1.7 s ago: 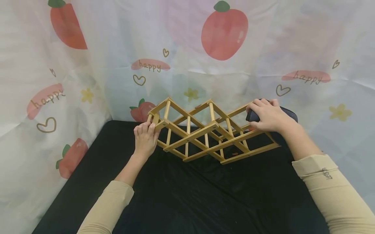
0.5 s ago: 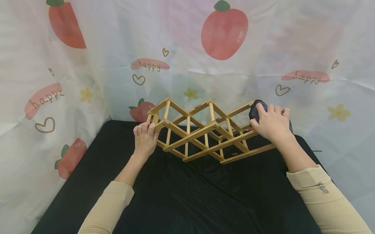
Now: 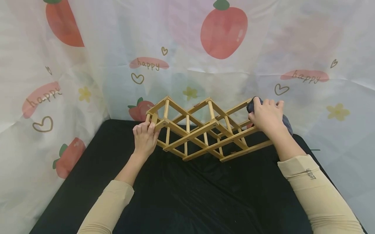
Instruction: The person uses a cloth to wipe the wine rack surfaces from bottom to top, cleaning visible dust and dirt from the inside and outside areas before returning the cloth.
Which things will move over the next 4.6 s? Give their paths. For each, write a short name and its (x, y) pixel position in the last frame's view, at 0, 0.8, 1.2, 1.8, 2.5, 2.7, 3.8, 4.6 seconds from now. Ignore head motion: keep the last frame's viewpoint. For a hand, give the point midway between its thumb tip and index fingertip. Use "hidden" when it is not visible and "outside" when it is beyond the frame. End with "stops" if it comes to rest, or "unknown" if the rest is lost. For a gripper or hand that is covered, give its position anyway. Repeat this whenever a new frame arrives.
dark navy cloth with pink lining: (268, 115) (263, 109) (268, 111) (281, 117) (276, 115) (280, 118) stops
right hand: (260, 107) (254, 99) (259, 102) (270, 110) (265, 108) (266, 112) (267, 114) (269, 114)

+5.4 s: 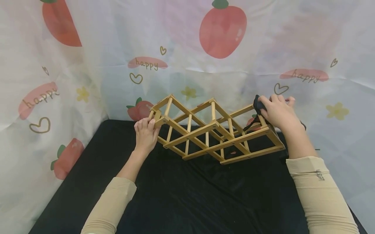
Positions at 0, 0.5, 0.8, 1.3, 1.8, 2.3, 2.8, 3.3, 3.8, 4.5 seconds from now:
wooden lattice wine rack: (207, 131) (208, 131) (207, 131) (205, 130) (200, 129) (198, 131) (199, 131) (200, 131) (200, 131) (196, 135)
dark navy cloth with pink lining: (274, 112) (276, 116) (277, 106) (299, 109) (312, 122) (307, 125) (306, 126) (305, 127) (305, 126) (305, 133)
left hand: (165, 125) (165, 124) (163, 126) (165, 131) (167, 140) (176, 148) (165, 129) (174, 122) (175, 121) (174, 128)
right hand: (266, 105) (270, 112) (279, 108) (306, 111) (320, 125) (315, 128) (313, 128) (313, 130) (313, 128) (313, 136)

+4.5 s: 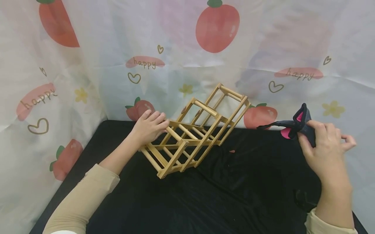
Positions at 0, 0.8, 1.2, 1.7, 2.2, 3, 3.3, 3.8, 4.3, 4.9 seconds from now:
wooden lattice wine rack: (196, 132) (194, 136) (195, 137) (203, 138) (211, 139) stops
left hand: (174, 125) (178, 133) (182, 136) (198, 144) (213, 146) (201, 113) (198, 114) (203, 115) (204, 120) (200, 121)

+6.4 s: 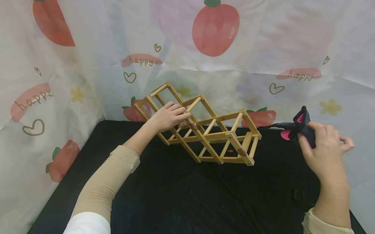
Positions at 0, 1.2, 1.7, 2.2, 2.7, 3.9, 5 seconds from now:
wooden lattice wine rack: (199, 130) (192, 131) stops
dark navy cloth with pink lining: (302, 127) (300, 129) (296, 127) (284, 128) (278, 128) (261, 130) (269, 136)
left hand: (194, 119) (206, 125) (198, 122) (150, 120) (144, 126) stops
right hand: (312, 129) (309, 131) (304, 130) (293, 132) (288, 133) (262, 132) (269, 136)

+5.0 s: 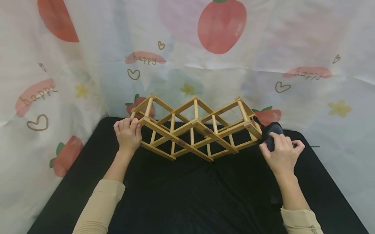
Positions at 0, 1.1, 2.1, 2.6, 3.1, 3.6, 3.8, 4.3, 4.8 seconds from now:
dark navy cloth with pink lining: (274, 136) (269, 122) (271, 122) (277, 132) (273, 123) (279, 133) (278, 131) (273, 123) (242, 127)
right hand: (274, 137) (270, 124) (266, 125) (272, 134) (265, 129) (272, 136) (273, 135) (266, 130) (230, 135)

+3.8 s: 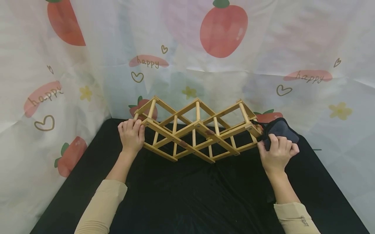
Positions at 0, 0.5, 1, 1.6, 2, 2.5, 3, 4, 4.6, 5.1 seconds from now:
dark navy cloth with pink lining: (279, 133) (273, 125) (243, 129) (237, 132) (233, 131) (231, 130) (232, 132) (235, 136) (229, 131) (234, 135)
right hand: (274, 136) (266, 131) (231, 136) (219, 133) (216, 131) (213, 129) (215, 131) (218, 134) (211, 129) (216, 134)

